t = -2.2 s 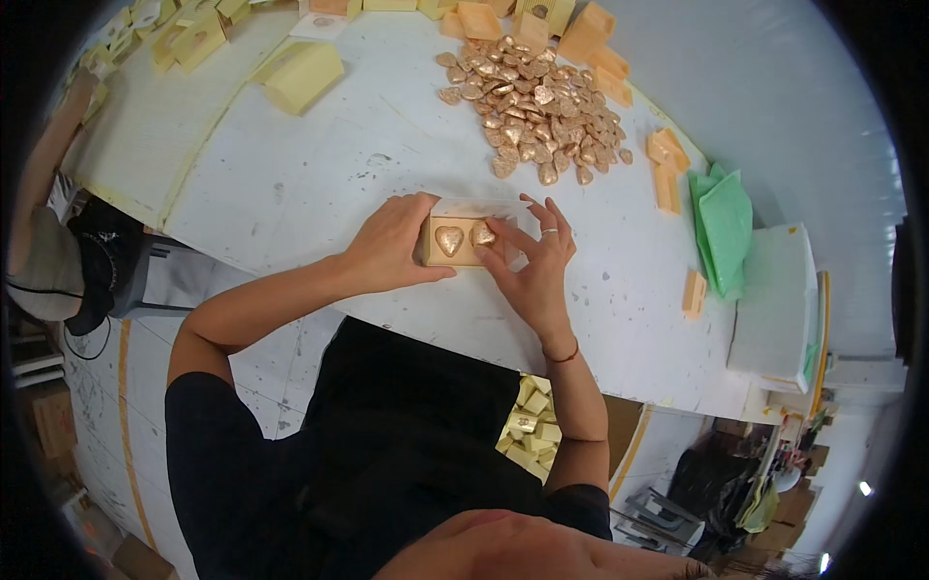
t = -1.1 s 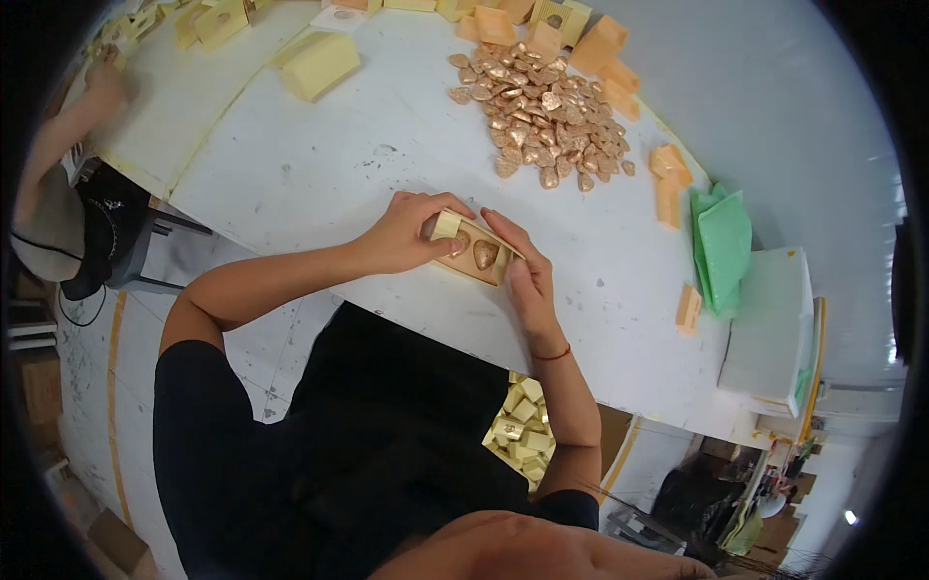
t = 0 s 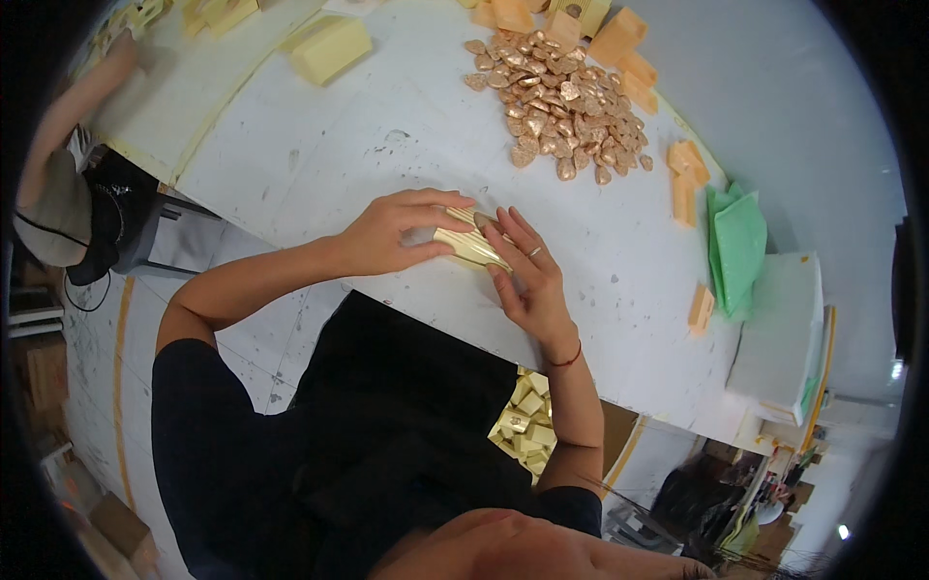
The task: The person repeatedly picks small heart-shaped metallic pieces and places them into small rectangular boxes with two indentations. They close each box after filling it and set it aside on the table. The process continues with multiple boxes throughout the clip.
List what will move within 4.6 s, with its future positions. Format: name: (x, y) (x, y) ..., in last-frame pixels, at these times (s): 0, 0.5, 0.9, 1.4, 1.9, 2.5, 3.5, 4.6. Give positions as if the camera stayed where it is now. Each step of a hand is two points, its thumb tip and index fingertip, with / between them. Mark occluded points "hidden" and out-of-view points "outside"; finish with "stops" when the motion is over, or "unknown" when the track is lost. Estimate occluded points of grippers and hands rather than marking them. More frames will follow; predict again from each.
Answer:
yellow gift box with orange insert: (473, 239) (478, 245) (478, 245) (479, 246) (482, 262) hidden hidden hidden
yellow gift box with orange insert: (330, 49) (330, 49) (330, 49) (330, 49) (330, 49) (397, 71) (438, 186) (466, 194)
left hand: (441, 251)/(466, 229) (439, 265)/(443, 260) (447, 264)/(444, 262) (441, 264)/(434, 260) (419, 186)/(424, 165) (403, 88)/(389, 45) (444, 219)/(423, 164) (443, 225)/(433, 165)
right hand: (495, 269)/(483, 230) (496, 285)/(489, 262) (496, 285)/(487, 262) (490, 284)/(498, 276) (496, 301)/(492, 249) (518, 169)/(523, 151) (453, 178)/(450, 164) (560, 176)/(571, 179)

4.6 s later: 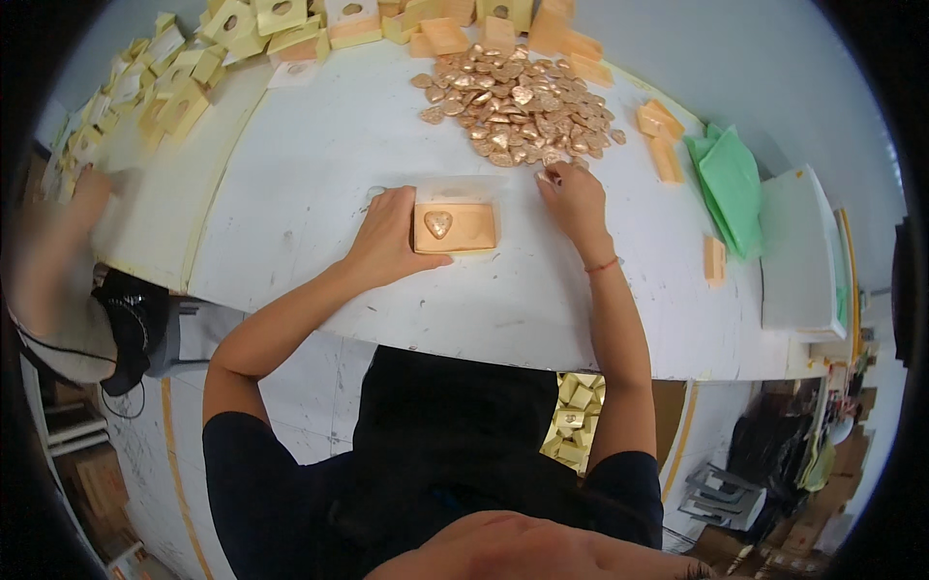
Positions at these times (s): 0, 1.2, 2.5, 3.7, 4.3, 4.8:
yellow gift box with orange insert: (456, 226) (460, 231) (462, 238) (510, 296) hidden hidden
yellow gift box with orange insert: (280, 13) (280, 13) (280, 13) (280, 13) (280, 13) (336, 30)
yellow gift box with orange insert: (296, 52) (296, 52) (296, 52) (296, 52) (306, 42) (400, 167)
gold foil heart: (550, 175) (478, 229) hidden hidden hidden hidden
left hand: (444, 261)/(418, 208) (448, 267)/(428, 208) (430, 259)/(449, 234) (445, 250)/(455, 234) (309, 52)/(303, 42) (310, 25)/(312, 15)
right hand: (539, 179)/(551, 178) (515, 222)/(520, 181) (475, 261)/(463, 228) (511, 330)/(493, 277) (587, 282)/(588, 265) (505, 160)/(516, 146)

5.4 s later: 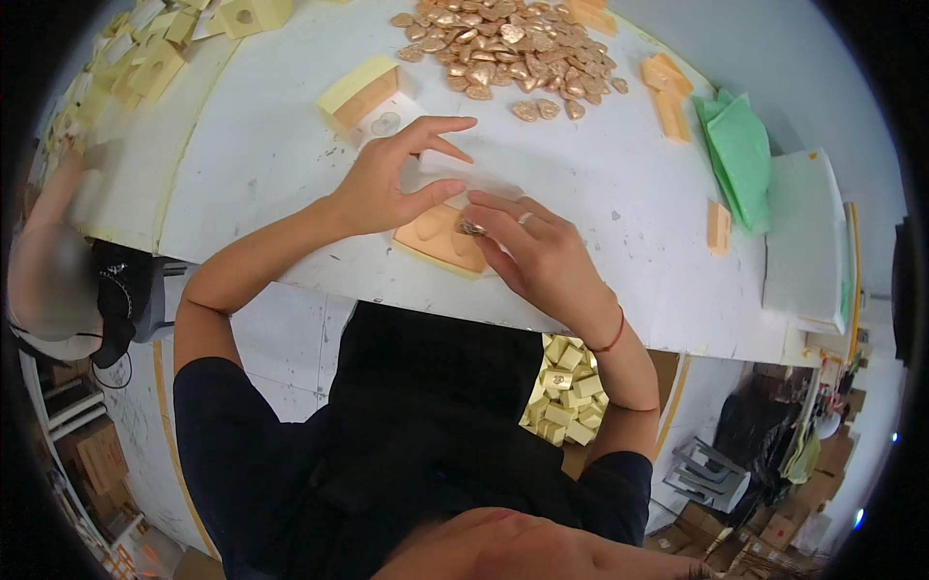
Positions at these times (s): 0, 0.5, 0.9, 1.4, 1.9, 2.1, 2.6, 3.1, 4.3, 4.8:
yellow gift box with orange insert: (443, 236) (433, 222) (438, 221) (446, 224) (443, 227) (445, 223) (444, 226) (448, 225) (441, 236) (505, 310)
gold foil heart: (469, 228) (439, 229) (418, 230) (423, 222) (423, 222) (423, 222) (423, 222) (423, 222) hidden hidden
left hand: (452, 177)/(472, 131) (432, 182)/(456, 175) (431, 180)/(450, 167) (426, 176)/(445, 178) (427, 182)/(444, 173) (436, 179)/(451, 170) (436, 183)/(449, 172) (394, 205)/(412, 178) (399, 264)/(408, 260) (380, 175)/(408, 160)
right hand: (487, 245)/(471, 219) (445, 245)/(427, 230) (447, 235)/(430, 220) (528, 119)/(524, 105) (490, 242)/(468, 232) (471, 233)/(450, 225) (464, 244)/(454, 222) (510, 219)/(513, 174) (465, 277)/(453, 251) (504, 334)/(492, 298)

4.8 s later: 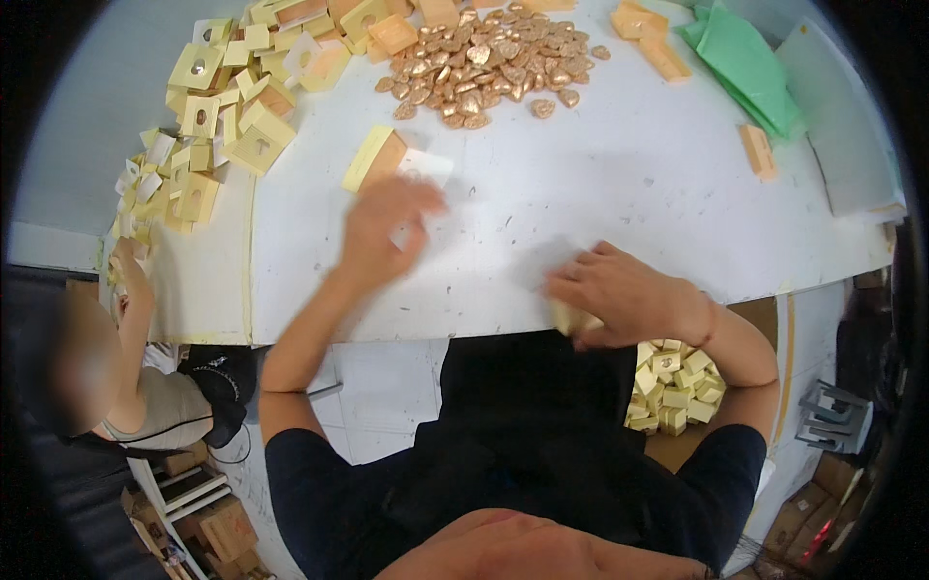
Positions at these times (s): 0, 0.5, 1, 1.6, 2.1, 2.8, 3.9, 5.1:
yellow gift box with orange insert: (386, 161) (410, 175) (423, 219) (449, 210) (451, 209) (452, 208) (468, 225) (468, 236)
gold foil heart: hidden hidden (414, 207) (423, 219) (423, 219) (423, 219) (446, 229) hidden
gold foil heart: hidden hidden hidden hidden (472, 141) (463, 202) (485, 219) hidden
left hand: (421, 225)/(438, 205) (384, 174)/(365, 184) (450, 243)/(400, 195) (454, 248)/(407, 205) (455, 245)/(410, 199) (460, 248)/(414, 203) (453, 222)/(459, 197) (450, 248)/(444, 240)
right hand: (577, 335)/(557, 304) (541, 118)/(540, 103) (416, 208)/(419, 198) (473, 129)/(470, 119) (480, 147)/(475, 132) (478, 200)/(468, 191) (488, 214)/(462, 183) (500, 252)/(469, 225)

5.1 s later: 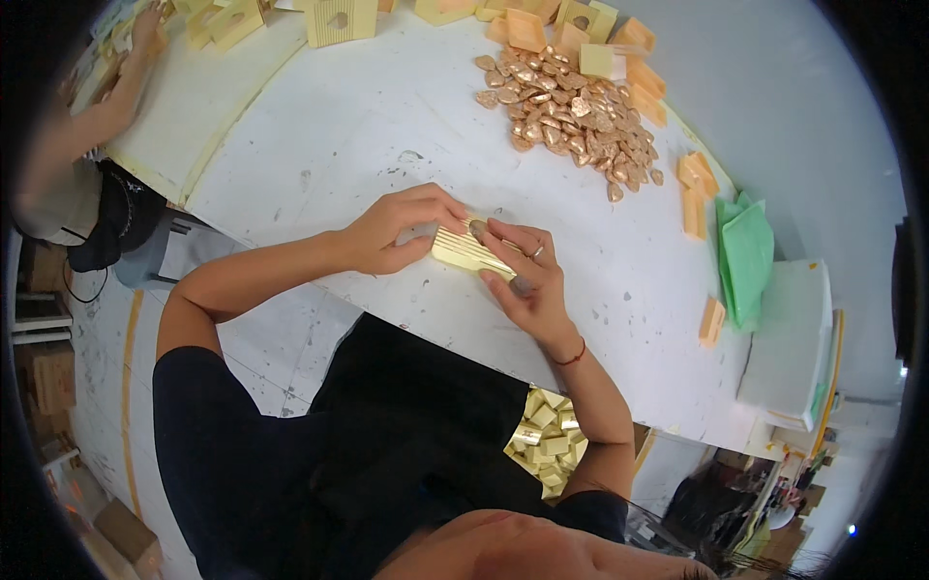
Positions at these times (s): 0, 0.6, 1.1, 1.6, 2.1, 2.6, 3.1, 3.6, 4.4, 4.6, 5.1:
yellow gift box with orange insert: (341, 20) (341, 20) (352, 3) (432, 140) (431, 152) (426, 194) (422, 188) (423, 192) (441, 209) (444, 218) (446, 225)
gold foil heart: hidden hidden hidden hidden (532, 158) (410, 194) (400, 198) (408, 206) (420, 215) (421, 222) hidden
gold foil heart: hidden hidden hidden hidden hidden hidden (513, 159) (440, 190) (455, 220) (454, 228) hidden
left hand: (446, 244)/(449, 235) (430, 260)/(437, 255) (345, 31)/(337, 2) (381, 140)/(392, 146) (428, 207)/(382, 138) (409, 241)/(369, 164) (399, 244)/(392, 186) (411, 242)/(408, 197) (411, 252)/(397, 196) (413, 252)/(401, 203) (415, 256)/(418, 221)
right hand: (485, 275)/(481, 237) (493, 291)/(488, 265) (577, 378)/(600, 338) (522, 161)/(527, 144) (524, 173)/(531, 152) (446, 210)/(441, 188) (509, 181)/(512, 159) (448, 198)/(452, 188) (482, 212)/(482, 180) (467, 228)/(468, 190) (448, 263)/(444, 217)

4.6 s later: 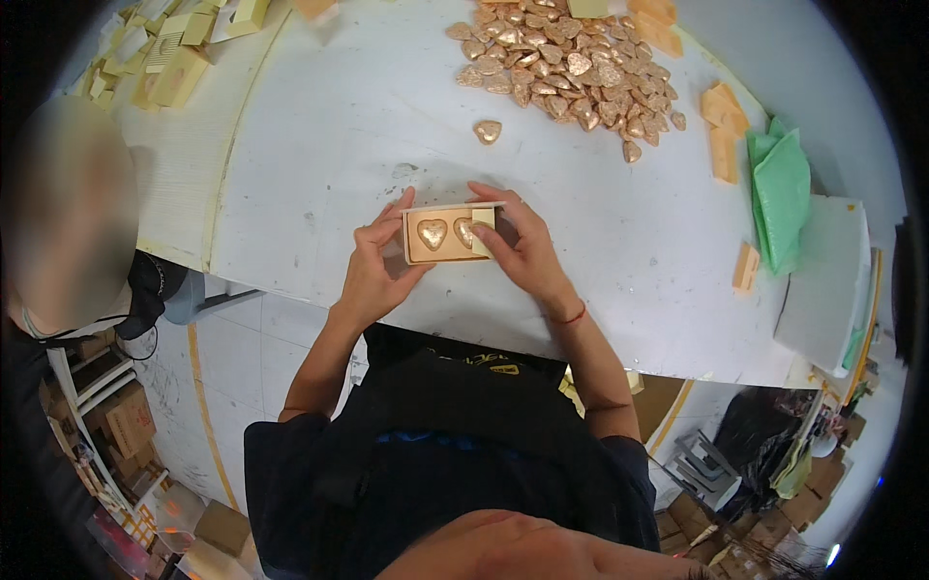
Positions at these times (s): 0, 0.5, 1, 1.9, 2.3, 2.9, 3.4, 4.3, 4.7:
yellow gift box with orange insert: (450, 233) (456, 244) (455, 241) (525, 299) hidden hidden hidden hidden hidden
yellow gift box with orange insert: (314, 6) (314, 6) (314, 6) (314, 6) (314, 6) (470, 197) (467, 205) (481, 224) (481, 223)
gold foil heart: (486, 130) (486, 130) (486, 130) (486, 130) (486, 130) (470, 205) (450, 213) (467, 226) (467, 225)
left hand: (431, 259)/(407, 219) (434, 262)/(428, 231) (419, 266)/(424, 250) (467, 272)/(475, 238) (294, 34)/(271, 37) (432, 170)/(432, 160) (429, 180)/(436, 171) (463, 217)/(468, 197) (465, 220)/(470, 196)
right hand: (477, 230)/(470, 192) (463, 274)/(450, 236) (474, 274)/(453, 256) (522, 317)/(515, 273) (531, 226)/(525, 198) (457, 212)/(465, 192) (449, 229)/(449, 216) (500, 235)/(493, 214) (500, 229)/(495, 214)

